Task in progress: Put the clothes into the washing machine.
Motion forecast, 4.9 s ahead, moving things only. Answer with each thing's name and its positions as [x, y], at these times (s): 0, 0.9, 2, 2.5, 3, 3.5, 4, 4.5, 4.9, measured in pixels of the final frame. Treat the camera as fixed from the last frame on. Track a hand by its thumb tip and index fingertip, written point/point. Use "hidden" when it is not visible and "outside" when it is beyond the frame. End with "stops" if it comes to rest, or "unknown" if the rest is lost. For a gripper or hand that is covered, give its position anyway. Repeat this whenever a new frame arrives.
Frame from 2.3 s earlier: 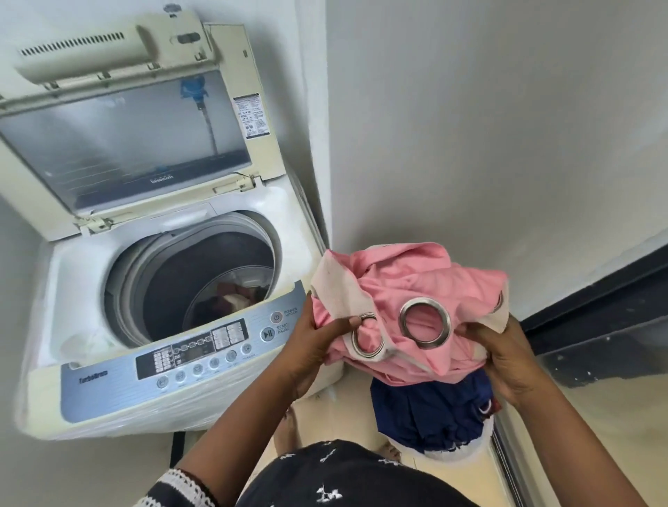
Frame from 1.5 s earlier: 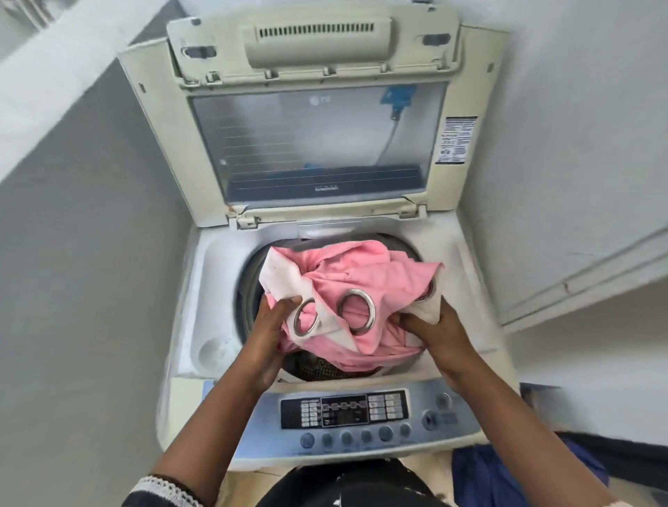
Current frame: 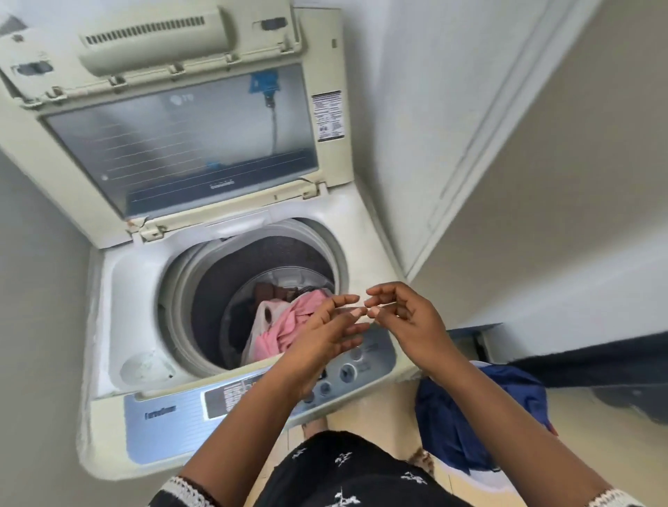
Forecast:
navy blue curtain: [475, 418] [475, 418] [480, 412] [509, 462] [459, 394] [523, 409] [472, 401] [495, 395] [488, 394]
left hand: [356, 316]/[360, 302] [523, 429]/[513, 415] [518, 438]/[506, 390] [560, 437]/[552, 401] [561, 385]/[569, 393] [561, 402]/[529, 370] [525, 420]/[498, 352] [485, 357]/[521, 325] [517, 381]/[537, 372]
right hand: [374, 310]/[369, 296] [537, 444]/[536, 439] [528, 405]/[529, 421] [574, 432]/[575, 404] [508, 463]/[538, 420] outside [568, 439]/[577, 396] [593, 397]/[590, 385] [556, 416]/[561, 334]

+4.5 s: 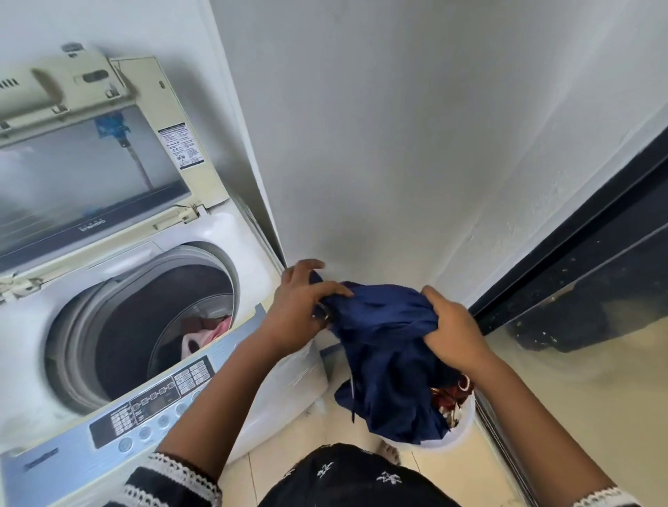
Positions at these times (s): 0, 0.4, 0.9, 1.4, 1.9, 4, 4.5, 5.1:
navy blue curtain: [391, 355] [382, 355] [387, 365] [396, 353] [375, 329] [365, 309] [406, 330] [415, 342]
left hand: [331, 313]/[350, 279] [360, 326]/[367, 312] [364, 326]/[322, 294] [357, 313]/[355, 295] [344, 323]/[358, 316] unknown
right hand: [424, 323]/[415, 313] [364, 338]/[357, 274] [409, 344]/[398, 322] [357, 345]/[361, 263] [391, 349]/[404, 317] [396, 381]/[423, 284] [419, 343]/[430, 328] [449, 338]/[438, 304]

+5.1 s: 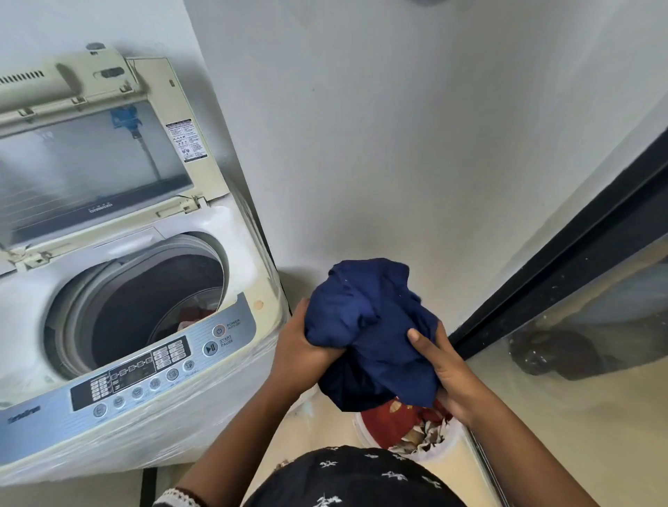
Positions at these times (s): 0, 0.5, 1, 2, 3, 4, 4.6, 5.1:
navy blue curtain: [371, 335] [376, 333] [276, 304] [169, 329] [186, 320] stops
red cloth with gold leaves: [388, 423] [388, 423] [388, 423] [388, 423] [388, 423] [410, 386] [397, 398] [395, 404]
red and pink patterned curtain: [449, 387] [449, 387] [449, 387] [449, 387] [449, 387] [449, 384] [428, 385] [423, 366]
left hand: [350, 337]/[334, 300] [328, 339]/[316, 307] [178, 314]/[185, 300] [103, 329]/[113, 332] [243, 295]/[247, 289] [424, 374]/[425, 357] [399, 388]/[396, 380] [397, 387]/[397, 372]
right hand: [404, 333]/[406, 304] [404, 345]/[398, 317] [292, 304]/[293, 279] [169, 305]/[180, 296] [245, 294]/[239, 287] [447, 402]/[448, 391] [430, 402]/[439, 403] [444, 387]/[435, 385]

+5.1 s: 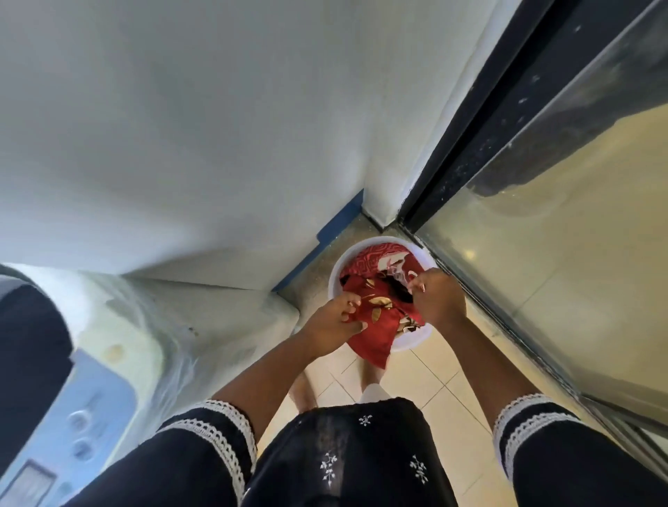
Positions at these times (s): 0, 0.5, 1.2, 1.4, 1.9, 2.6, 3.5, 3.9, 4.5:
red cloth with gold leaves: [374, 319] [358, 379] [363, 362] [365, 353] [375, 331] [371, 326] [309, 342] [319, 301] [322, 275]
red and pink patterned curtain: [388, 263] [403, 282] [390, 283] [390, 275] [391, 255] [396, 261] stops
left hand: [367, 323]/[361, 300] [341, 325]/[335, 298] [348, 322]/[344, 299] [354, 317]/[345, 285] [359, 300]/[355, 282] [349, 327]/[347, 317] [328, 373]/[301, 301] [264, 274]/[284, 290] [250, 379]/[153, 237]
right hand: [418, 288]/[408, 288] [444, 267]/[422, 264] [435, 289]/[428, 298] [423, 267]/[413, 271] [437, 268]/[424, 254] [405, 342]/[406, 330] [348, 348]/[324, 355] [352, 321]/[362, 232] [358, 284]/[324, 242]

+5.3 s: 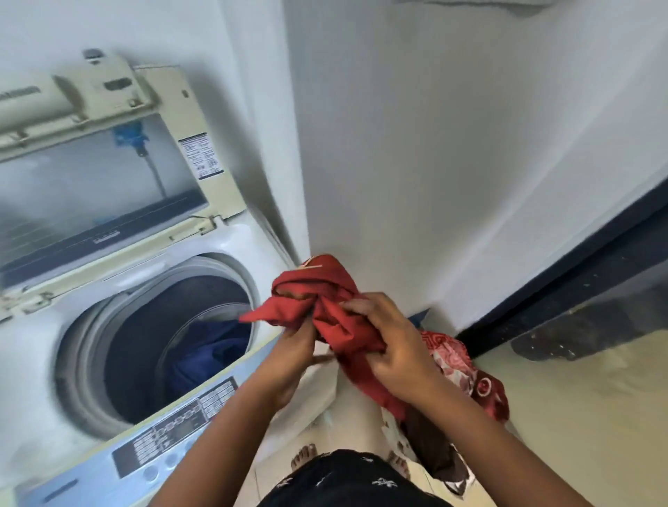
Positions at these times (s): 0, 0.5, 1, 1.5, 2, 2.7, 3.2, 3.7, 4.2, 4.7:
red cloth with gold leaves: [329, 314] [176, 331] [186, 364] stops
brown and cream leaf-print curtain: [430, 450] [430, 450] [430, 450] [430, 450] [434, 423] [428, 429] [419, 399] [401, 346] [427, 341] [392, 331]
left hand: [319, 304]/[341, 308] [166, 342]/[153, 324] [207, 348]/[203, 330] [387, 388]/[391, 377] [420, 406]/[422, 398] [423, 465]/[426, 415] [397, 380]/[412, 361] [391, 320]/[398, 290] [463, 323]/[441, 264] [412, 292]/[410, 289]
right hand: [362, 344]/[341, 302] [213, 362]/[198, 342] [243, 352]/[233, 347] [428, 425]/[421, 407] [437, 445]/[437, 425] [424, 455]/[444, 459] [466, 345]/[477, 331] [419, 348]/[415, 327] [445, 267]/[456, 214] [406, 344]/[415, 282]

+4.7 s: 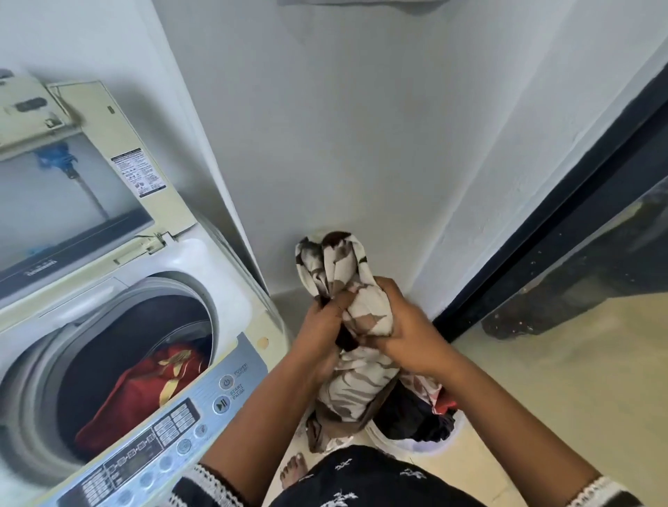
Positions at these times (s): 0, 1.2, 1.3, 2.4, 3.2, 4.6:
brown and cream leaf-print curtain: [350, 329] [390, 386] [383, 374] [365, 324] [378, 318] [289, 319]
left hand: [358, 289]/[359, 286] [398, 381]/[380, 288] [394, 351]/[367, 280] [330, 290]/[337, 285] [367, 322]/[345, 280] [216, 323]/[223, 304]
right hand: [356, 341]/[361, 279] [395, 335]/[378, 303] [376, 334]/[358, 279] [387, 350]/[420, 256] [380, 349]/[393, 273] [361, 313]/[346, 285]

